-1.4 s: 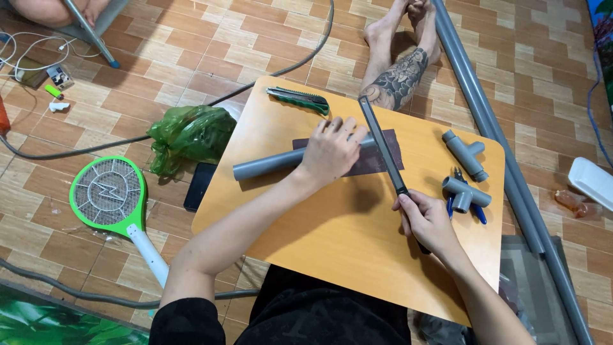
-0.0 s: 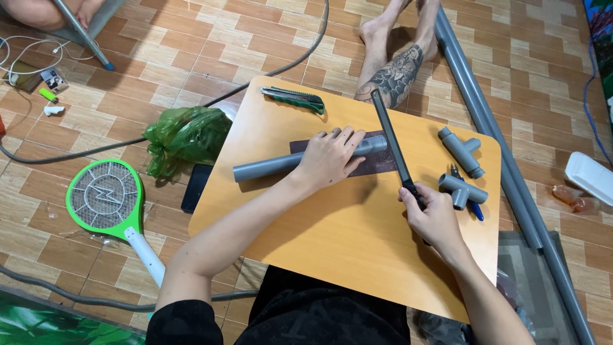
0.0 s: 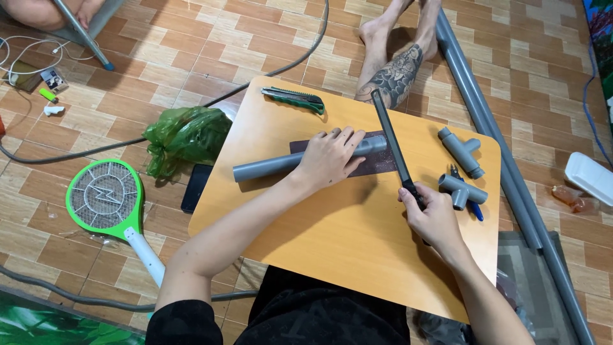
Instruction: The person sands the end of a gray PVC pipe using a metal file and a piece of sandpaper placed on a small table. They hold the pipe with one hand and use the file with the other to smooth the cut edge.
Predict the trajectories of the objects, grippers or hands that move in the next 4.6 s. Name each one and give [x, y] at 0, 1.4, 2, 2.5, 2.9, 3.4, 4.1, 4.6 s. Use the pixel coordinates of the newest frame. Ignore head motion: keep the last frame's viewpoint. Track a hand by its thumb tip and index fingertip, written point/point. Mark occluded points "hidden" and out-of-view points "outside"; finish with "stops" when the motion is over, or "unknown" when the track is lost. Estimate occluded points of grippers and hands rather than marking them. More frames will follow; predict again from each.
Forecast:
short gray PVC pipe: [310, 159] [314, 171] [316, 181] stops
metal file with black handle: [401, 168] [391, 172] [385, 174] [385, 178] [391, 179] [401, 172] [408, 166] [408, 167]
left hand: [362, 156]/[363, 131] [371, 158]/[383, 152] [374, 178]/[386, 176] [375, 176]/[380, 171] [364, 151]/[368, 148] [328, 125]/[331, 126] [305, 113]/[306, 116] [319, 111]/[314, 109]
right hand: [404, 191]/[400, 201] [410, 183]/[395, 205] [416, 177]/[388, 201] [417, 178]/[389, 202] [425, 178]/[400, 207] [434, 174]/[406, 199] stops

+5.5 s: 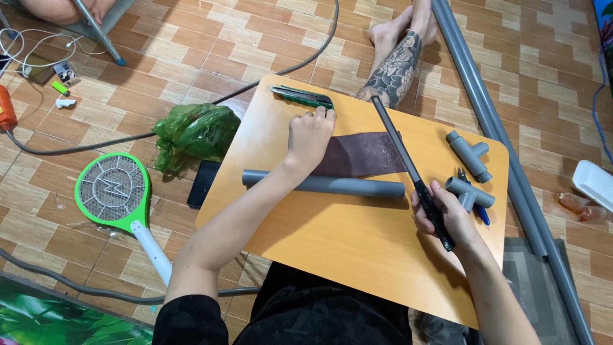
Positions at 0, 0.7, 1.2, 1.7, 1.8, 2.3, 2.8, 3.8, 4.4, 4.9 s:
metal file with black handle: [413, 172] [416, 170] [415, 171] [432, 158] [451, 153] [443, 153] [437, 158] [408, 174] stops
left hand: [326, 118]/[325, 118] [324, 120]/[327, 118] [324, 121]/[329, 119] [325, 123]/[328, 121] [325, 124]/[328, 122] [322, 124]/[323, 118] [323, 123]/[323, 118] [324, 137]/[327, 124] stops
right hand: [437, 180]/[412, 201] [441, 179]/[415, 198] [442, 181]/[414, 198] [431, 199]/[427, 195] [456, 183]/[440, 191] [470, 174]/[433, 192] [452, 186]/[428, 196] [411, 194]/[404, 207] stops

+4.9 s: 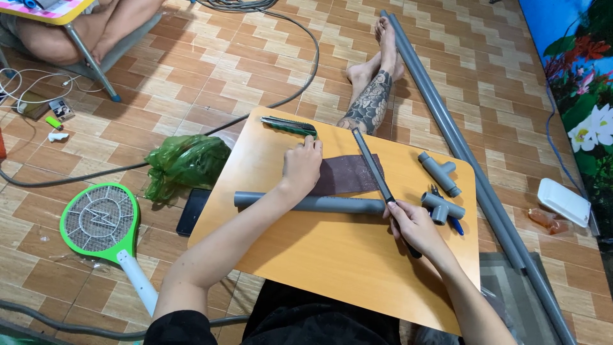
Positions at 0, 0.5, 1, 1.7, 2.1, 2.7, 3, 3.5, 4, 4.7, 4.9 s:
short gray PVC pipe: [310, 203] [310, 203] [310, 203] [310, 203] [310, 203] [301, 184] [300, 182] [297, 188] stops
metal file with black handle: [386, 193] [386, 194] [385, 194] [384, 194] [387, 192] [399, 186] [390, 189] [378, 201] [381, 202] [382, 207] [371, 180]
left hand: [311, 159]/[312, 148] [313, 159]/[313, 149] [314, 154]/[318, 154] [316, 154]/[320, 153] [348, 195]/[339, 182] [335, 186]/[335, 170] [340, 184]/[341, 161] [342, 180]/[338, 166] stops
right hand: [393, 206]/[385, 220] [393, 206]/[386, 221] [393, 206]/[386, 221] [391, 206]/[384, 221] [394, 204]/[386, 218] [406, 201]/[394, 215] [395, 215]/[392, 220] [383, 226]/[379, 210] [392, 228]/[380, 196] [392, 233]/[383, 201] [378, 200]/[371, 174]

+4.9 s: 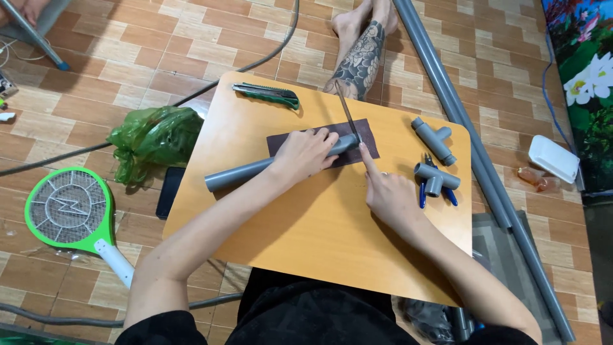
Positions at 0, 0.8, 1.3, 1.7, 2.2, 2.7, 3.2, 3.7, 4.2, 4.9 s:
short gray PVC pipe: [283, 162] [285, 164] [294, 165] stops
right hand: [372, 173]/[364, 145] [371, 173]/[364, 144] [370, 186]/[364, 154] [370, 190]/[367, 155] [368, 190]/[366, 154] [365, 192]/[368, 153] [365, 192]/[367, 154] [365, 192]/[367, 153] [365, 192]/[367, 153] [378, 187]/[374, 152]

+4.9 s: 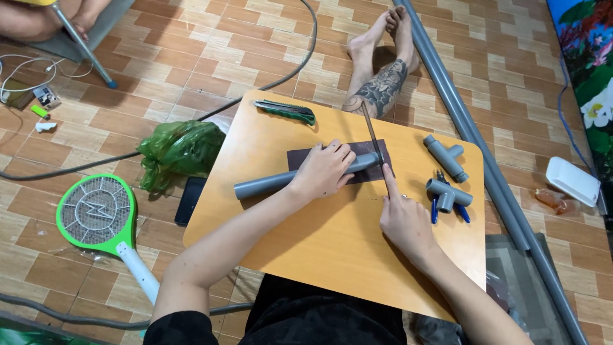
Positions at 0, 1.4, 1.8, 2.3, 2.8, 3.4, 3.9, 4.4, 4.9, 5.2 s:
right hand: [389, 200]/[386, 165] [390, 199]/[396, 207] [389, 194]/[397, 204] [387, 194]/[396, 205] [386, 196]/[398, 205] [387, 198]/[398, 208] [395, 192]/[407, 196] [415, 186]/[422, 166] [412, 217]/[403, 209] [382, 291]/[365, 299]

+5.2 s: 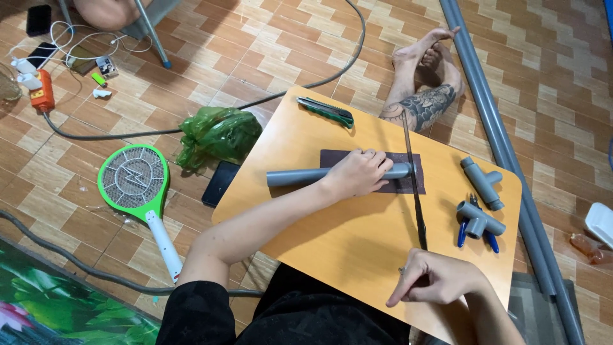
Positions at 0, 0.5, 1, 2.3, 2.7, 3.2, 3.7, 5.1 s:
left hand: [383, 178]/[380, 163] [383, 178]/[382, 162] [393, 177]/[389, 156] [367, 131]/[358, 135] [371, 134]/[361, 140] [388, 179]/[394, 159] [389, 184]/[385, 164] [390, 186]/[388, 166]
right hand: [406, 299]/[389, 303] [405, 285]/[391, 288] [401, 243]/[388, 237] [426, 209]/[424, 197] [419, 220]/[435, 190] [429, 220]/[430, 191] [426, 214]/[428, 220] [422, 215]/[426, 220]

